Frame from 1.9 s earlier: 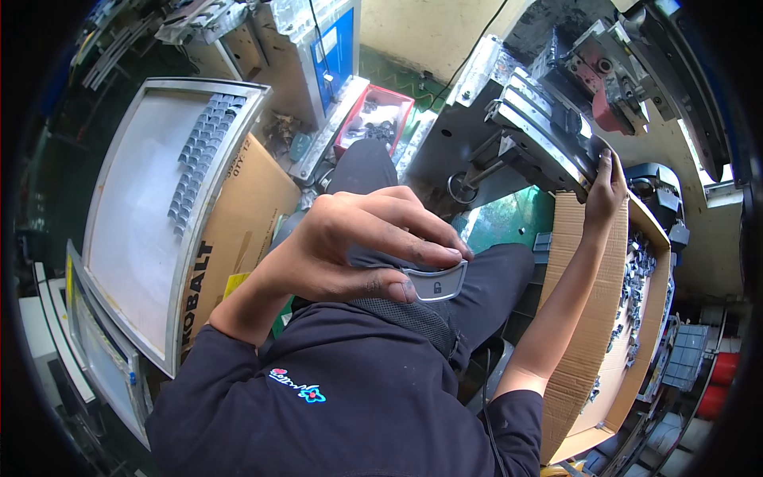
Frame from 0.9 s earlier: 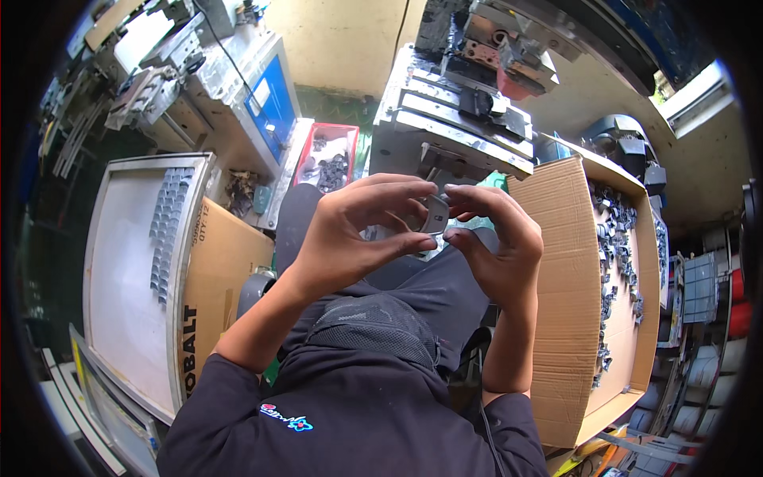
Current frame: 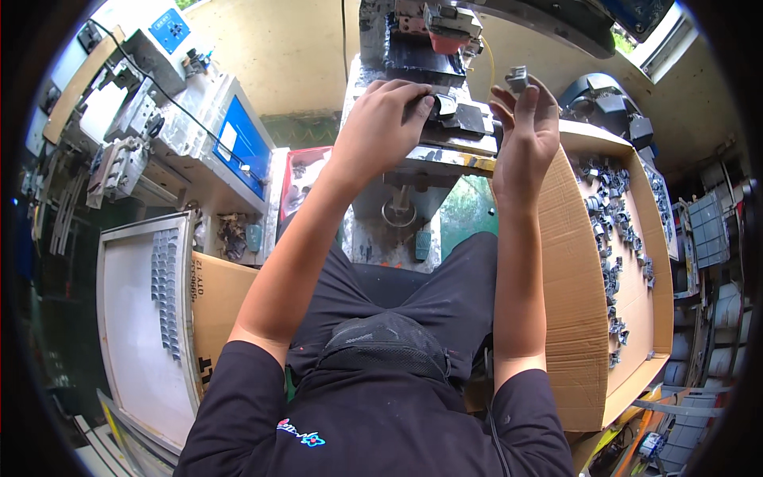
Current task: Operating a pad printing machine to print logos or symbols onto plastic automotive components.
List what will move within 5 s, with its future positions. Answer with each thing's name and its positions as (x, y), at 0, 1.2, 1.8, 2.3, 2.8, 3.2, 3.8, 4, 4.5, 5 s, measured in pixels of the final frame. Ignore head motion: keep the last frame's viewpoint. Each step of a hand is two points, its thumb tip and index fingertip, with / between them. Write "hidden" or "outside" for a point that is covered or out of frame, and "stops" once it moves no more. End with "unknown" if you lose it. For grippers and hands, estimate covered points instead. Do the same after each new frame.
gray plastic button cap: (516, 80) (499, 74) (508, 79) (513, 84) (514, 84) (514, 85) (493, 88) (478, 94) stops
gray plastic button cap: (445, 105) (451, 104) (451, 104) (451, 104) (451, 104) (451, 104) (441, 96) (408, 68) (406, 70) (413, 94)
left hand: (430, 101)/(428, 88) (424, 98)/(426, 88) (425, 98)/(425, 89) (423, 98)/(423, 91) (423, 99)/(422, 95) (436, 108)/(433, 90) (448, 110)/(429, 85) (420, 79)/(405, 76) (410, 73)/(400, 77) (418, 115)/(405, 93)
right hand: (531, 93)/(523, 82) (506, 82)/(501, 76) (513, 86)/(509, 77) (517, 89)/(510, 77) (516, 90)/(512, 78) (518, 90)/(515, 81) (494, 92)/(493, 83) (473, 103)/(472, 85) (465, 111)/(459, 94) (476, 107)/(464, 98)

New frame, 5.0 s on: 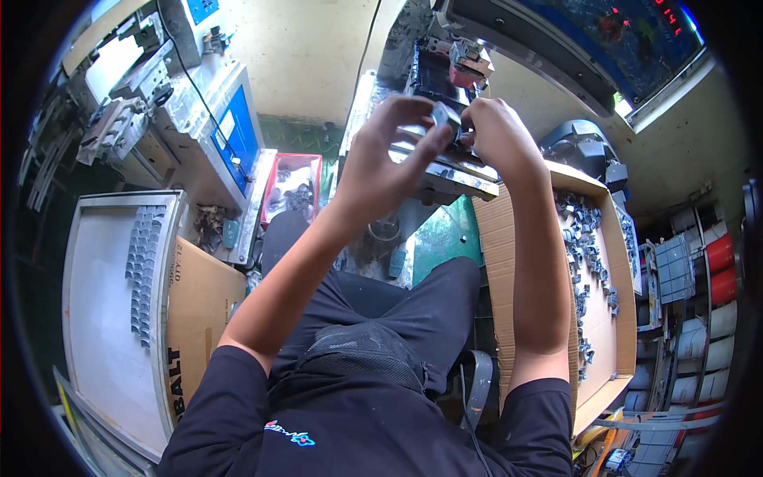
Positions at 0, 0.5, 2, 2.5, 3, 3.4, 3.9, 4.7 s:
gray plastic button cap: (466, 126) (466, 125) hidden hidden hidden hidden (468, 126) (436, 105)
gray plastic button cap: (442, 117) (371, 293) (198, 247) (125, 289) (129, 282) (129, 283) hidden hidden
gray plastic button cap: hidden hidden hidden hidden hidden hidden (604, 221) (465, 128)
left hand: (446, 136)/(431, 114) (355, 306)/(387, 263) (203, 264)/(188, 235) (125, 291)/(120, 288) (131, 288)/(126, 283) (127, 283)/(127, 277) (112, 226)/(111, 217) (454, 119)/(440, 99)
right hand: (479, 137)/(469, 128) (470, 143)/(474, 123) (427, 303)/(431, 273) (585, 214)/(583, 198) (583, 237)/(587, 229) (583, 237)/(583, 230) (609, 223)/(609, 216) (470, 140)/(476, 133)

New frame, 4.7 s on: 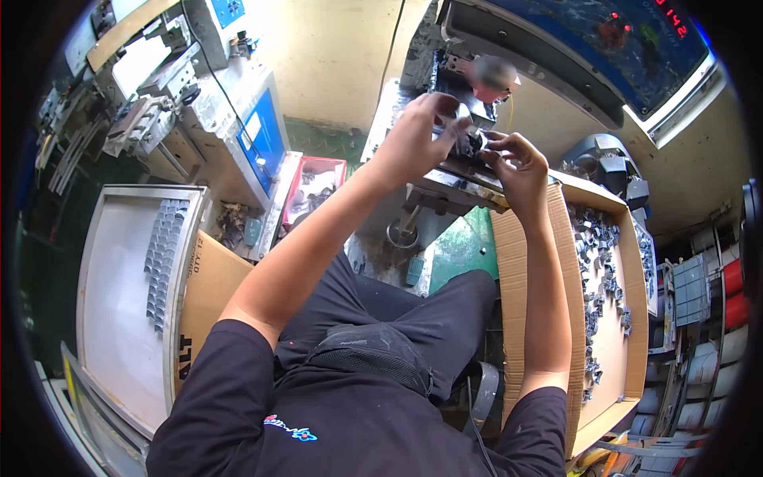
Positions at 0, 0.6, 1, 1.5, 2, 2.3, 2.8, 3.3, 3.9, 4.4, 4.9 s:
gray plastic button cap: (459, 117) (459, 152) (430, 268) (428, 275) (402, 304) (410, 302) (382, 324) (403, 343) (367, 293) (127, 284) (153, 269)
left hand: (471, 131)/(458, 111) (441, 162)/(438, 140) (355, 293)/(402, 228) (329, 329)/(381, 232) (332, 362)/(338, 283) (356, 343)/(351, 286) (334, 376)/(321, 301) (323, 396)/(340, 324) (299, 358)/(296, 293) (131, 281)/(121, 277) (153, 275)/(147, 273)
right hand: (486, 152)/(493, 146) (481, 159)/(487, 151) (484, 198)/(497, 164) (473, 210)/(491, 181) (479, 205)/(494, 181) (479, 203)/(492, 180) (480, 202)/(491, 181) (482, 196)/(492, 176) (485, 197)/(496, 176) (485, 196)/(496, 174) (521, 197)/(516, 176)

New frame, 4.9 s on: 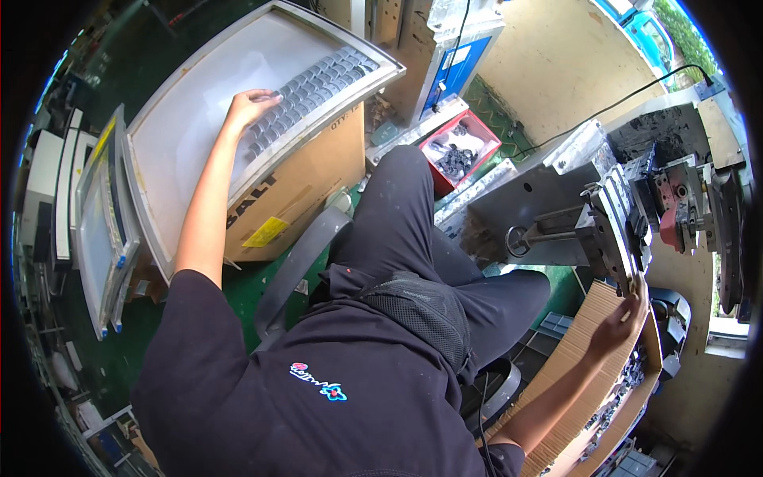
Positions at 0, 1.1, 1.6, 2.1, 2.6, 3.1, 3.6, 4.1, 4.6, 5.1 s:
gray plastic button cap: (644, 224) (644, 224) (644, 224) (640, 230) (543, 271) (520, 292) (522, 315) (525, 329) (321, 52) (249, 100)
gray plastic button cap: hidden (613, 387) (639, 379) (657, 346) (643, 234) stops
left hand: (279, 101)/(271, 95) (244, 77)/(237, 73) (616, 191)/(621, 178) (635, 238)/(641, 213) (530, 271)/(546, 261) (489, 301)/(526, 276) (489, 332)/(524, 304) (489, 345)/(537, 307) (332, 57)/(325, 43) (260, 100)/(252, 92)
right hand: (632, 297)/(640, 279) (606, 384)/(614, 381) (640, 378)/(640, 372) (649, 348)/(654, 348) (638, 241)/(645, 234) (640, 243)/(644, 239) (637, 247)/(644, 242) (633, 258)/(648, 250) (637, 265)/(646, 254) (638, 265)/(647, 255)

